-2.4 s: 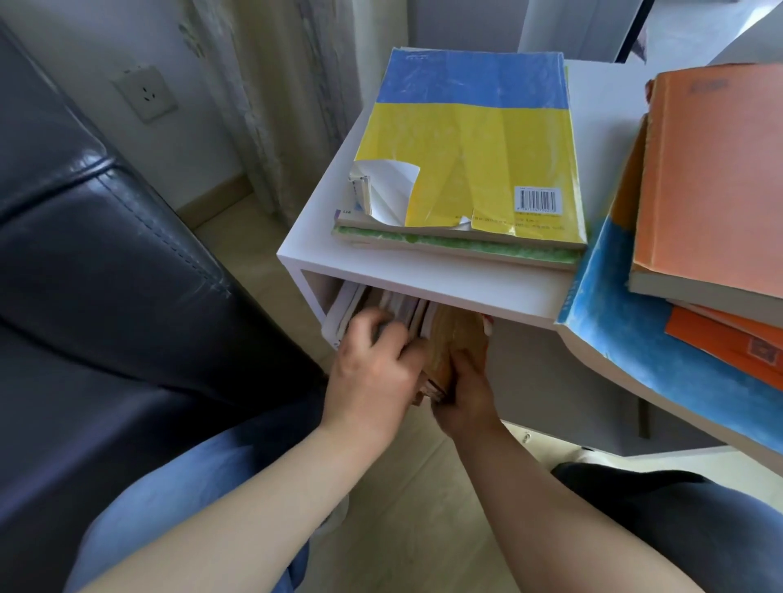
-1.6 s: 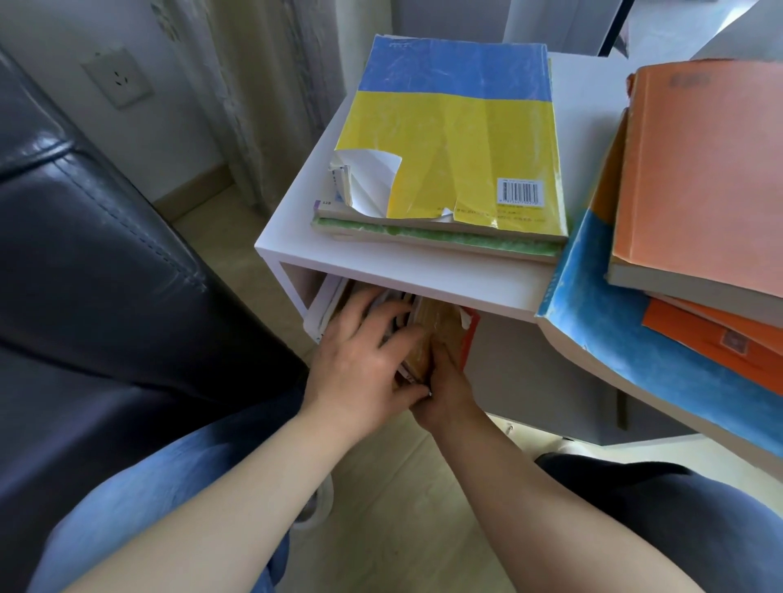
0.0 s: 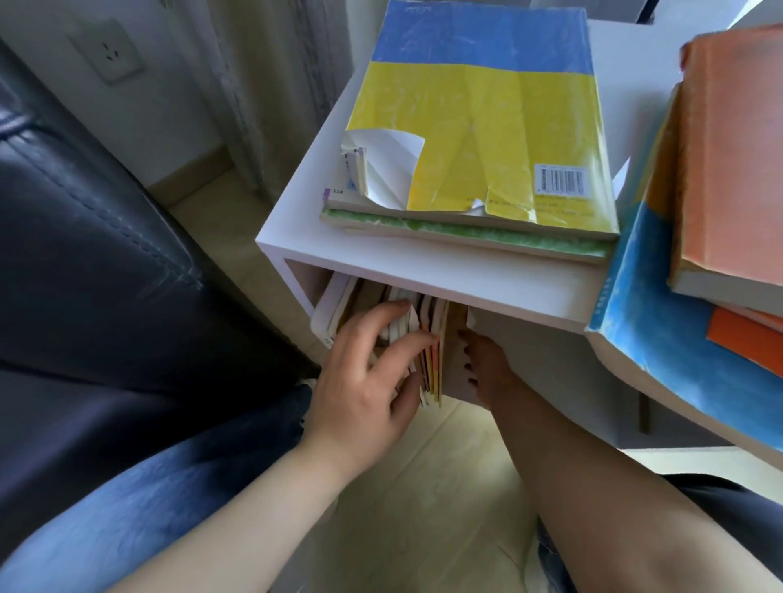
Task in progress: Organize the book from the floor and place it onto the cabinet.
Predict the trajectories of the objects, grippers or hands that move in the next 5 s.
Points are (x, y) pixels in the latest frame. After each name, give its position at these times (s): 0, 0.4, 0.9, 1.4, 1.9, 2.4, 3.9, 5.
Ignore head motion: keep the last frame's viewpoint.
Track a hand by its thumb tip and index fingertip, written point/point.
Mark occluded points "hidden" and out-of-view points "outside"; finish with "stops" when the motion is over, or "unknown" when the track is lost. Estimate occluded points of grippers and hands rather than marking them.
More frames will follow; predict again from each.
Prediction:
worn tan-covered books: (448, 348) (469, 384) (469, 384) (469, 384) (469, 384) (469, 384) (469, 384) hidden
orange book with black calligraphy: (740, 165) (740, 165) (740, 165) (769, 171) outside (753, 118) (623, 155) hidden
orange-jacketed physics book: (749, 336) (749, 336) (749, 336) outside (758, 248) (740, 265) (732, 243) hidden
left hand: (415, 361)/(424, 327) (418, 349)/(415, 310) (734, 239)/(714, 202) outside/(703, 220) outside outside (498, 142)/(439, 143) unknown
right hand: (459, 335)/(458, 342) (489, 350)/(479, 350) outside/(747, 435) outside outside outside outside unknown

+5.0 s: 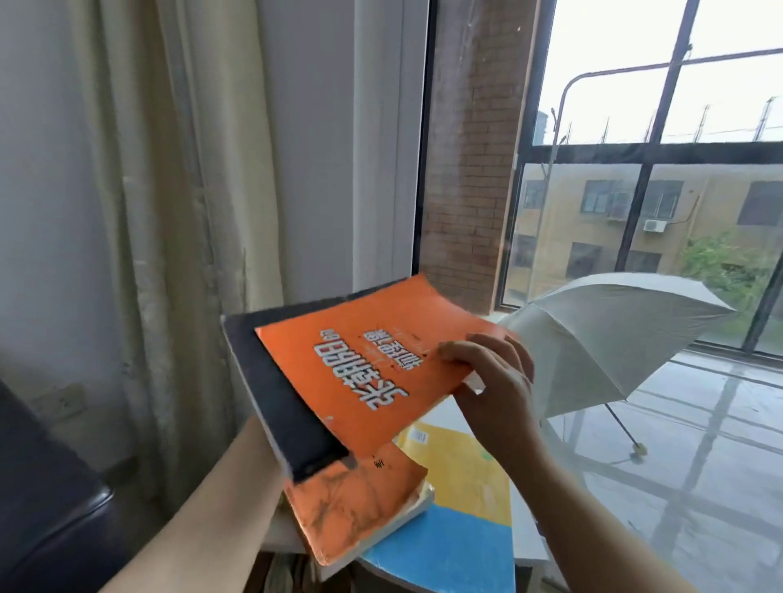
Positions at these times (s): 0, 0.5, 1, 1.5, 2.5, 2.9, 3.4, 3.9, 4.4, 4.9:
orange book with black calligraphy: (357, 501) (357, 501) (357, 501) (357, 501) (357, 501) (357, 501) (357, 501) (357, 501) (357, 501) (339, 553)
orange-jacketed physics book: hidden (416, 391) (391, 375) (381, 412) (361, 387) (350, 400) (340, 375) (349, 396) (354, 412) (340, 463)

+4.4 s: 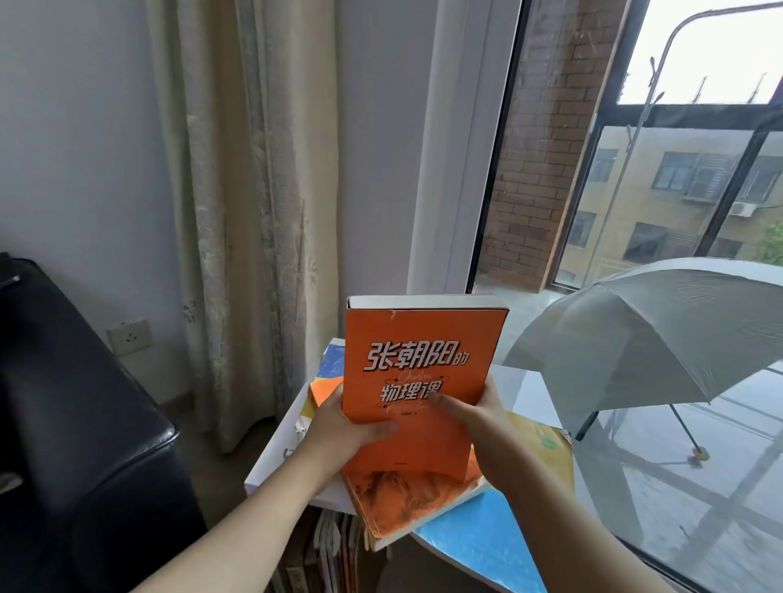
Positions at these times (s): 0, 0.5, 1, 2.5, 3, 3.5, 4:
orange book with black calligraphy: (404, 499) (398, 530) (336, 414) (429, 383) (376, 389) (456, 506) (413, 561)
orange-jacketed physics book: (416, 385) (394, 434) (405, 451) (419, 483) (378, 488) outside outside
light blue and amber English textbook 9: (495, 507) (495, 507) (495, 507) (495, 507) (511, 453) (509, 443) (509, 443)
left hand: (401, 422)/(384, 382) (372, 422)/(348, 433) (374, 421)/(359, 437) (397, 441)/(376, 419) (351, 445)/(330, 422) outside/(373, 505) outside/(381, 582)
right hand: (425, 395)/(448, 362) (412, 431)/(434, 427) (427, 451)/(434, 454) (510, 467)/(513, 489) (494, 523)/(497, 523) outside/(440, 535) outside

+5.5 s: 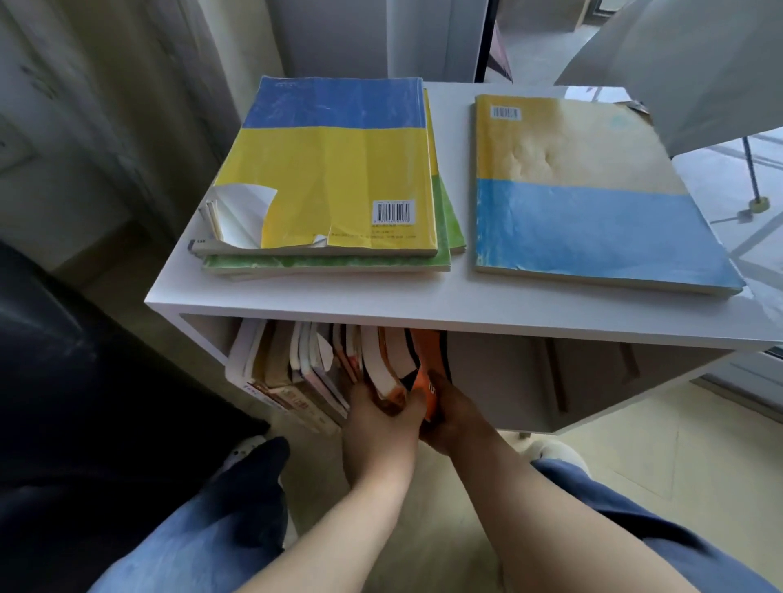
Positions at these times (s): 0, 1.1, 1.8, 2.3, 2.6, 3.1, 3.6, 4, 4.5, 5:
orange book with black calligraphy: (377, 361) (391, 360) (389, 386) stops
orange-jacketed physics book: (416, 364) (425, 371) (438, 361) stops
dark blue and yellow English textbook 10: (328, 165) (328, 165) (328, 165) (328, 165) (328, 165) (305, 120) hidden (332, 24) hidden hidden
light blue and amber English textbook 9: (585, 190) (585, 190) (585, 190) (585, 190) (585, 190) (585, 190) (585, 190) (585, 190) (569, 188) (619, 102)
left hand: (420, 379)/(400, 380) (386, 445)/(389, 378) (440, 344)/(446, 332) (444, 263)/(408, 207) (446, 229)/(390, 201) (348, 159)/(352, 165) outside (225, 205)/(233, 211) (417, 239)/(399, 195) (459, 227)/(426, 115)
right hand: (420, 367)/(409, 375) (430, 375)/(428, 381) (471, 359)/(456, 375) (501, 269)/(522, 211) (474, 259)/(512, 222) (504, 264)/(521, 211) outside/(523, 66) (567, 221)/(566, 201) (629, 243)/(693, 236) (739, 44)/outside

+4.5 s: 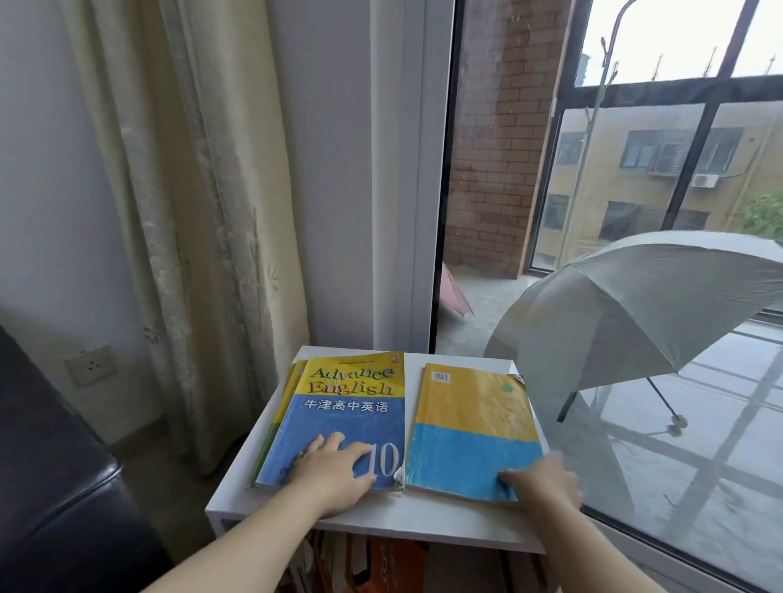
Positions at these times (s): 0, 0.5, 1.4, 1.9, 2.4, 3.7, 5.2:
dark blue and yellow English textbook 10: (343, 418) (343, 418) (343, 418) (343, 418) (305, 499) (532, 346) (479, 485)
light blue and amber English textbook 9: (473, 430) (473, 400) (370, 309) (345, 414) (360, 420) (477, 422) (463, 446)
left hand: (375, 468)/(368, 436) (393, 466)/(381, 401) (297, 283)/(294, 287) (275, 451)/(270, 454) (293, 443)/(284, 448) (437, 419)/(435, 384) (413, 473)/(413, 450)
right hand: (501, 474)/(542, 469) (503, 391)/(512, 388) (389, 389)/(390, 375) (386, 458)/(393, 445) (415, 464)/(411, 469) (509, 415)/(515, 404) (491, 534)/(490, 528)

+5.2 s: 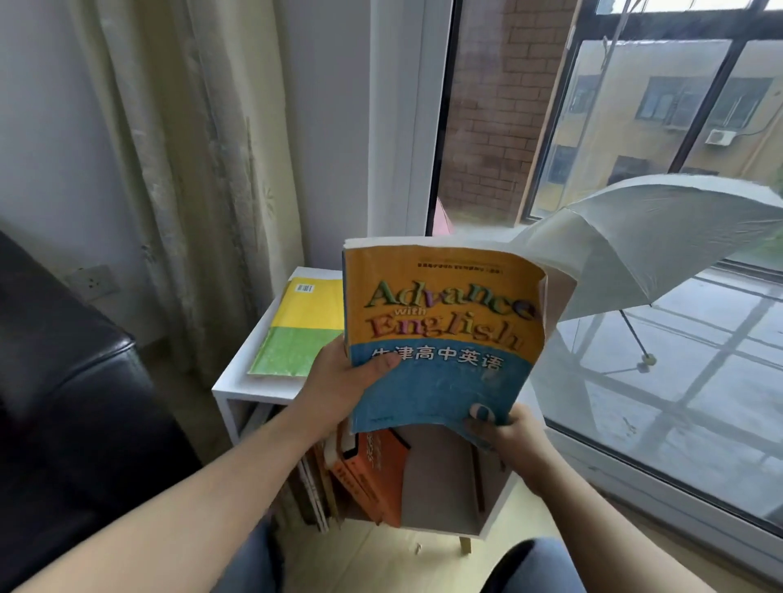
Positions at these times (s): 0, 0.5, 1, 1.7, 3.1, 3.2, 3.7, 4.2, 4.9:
dark blue and yellow English textbook 10: (434, 243) (404, 361) (377, 417) (355, 447) (363, 447) (363, 448) (365, 448) (366, 457) (391, 467)
light blue and amber English textbook 9: (443, 342) (412, 435) (394, 478) (374, 506) (389, 459) (389, 459) (391, 460) (395, 464) (430, 464)
left hand: (395, 352)/(396, 331) (371, 455)/(373, 424) (353, 458)/(355, 442) (350, 477)/(350, 485) (366, 452)/(350, 420) (365, 453)/(349, 419) (366, 463)/(349, 426) (361, 465)/(351, 425) (369, 390)/(359, 344)
right hand: (461, 411)/(461, 406) (436, 494)/(439, 489) (453, 526)/(458, 518) (443, 519)/(442, 526) (388, 497)/(393, 510) (389, 497)/(391, 507) (392, 500)/(393, 505) (405, 481)/(396, 479) (406, 383)/(413, 357)

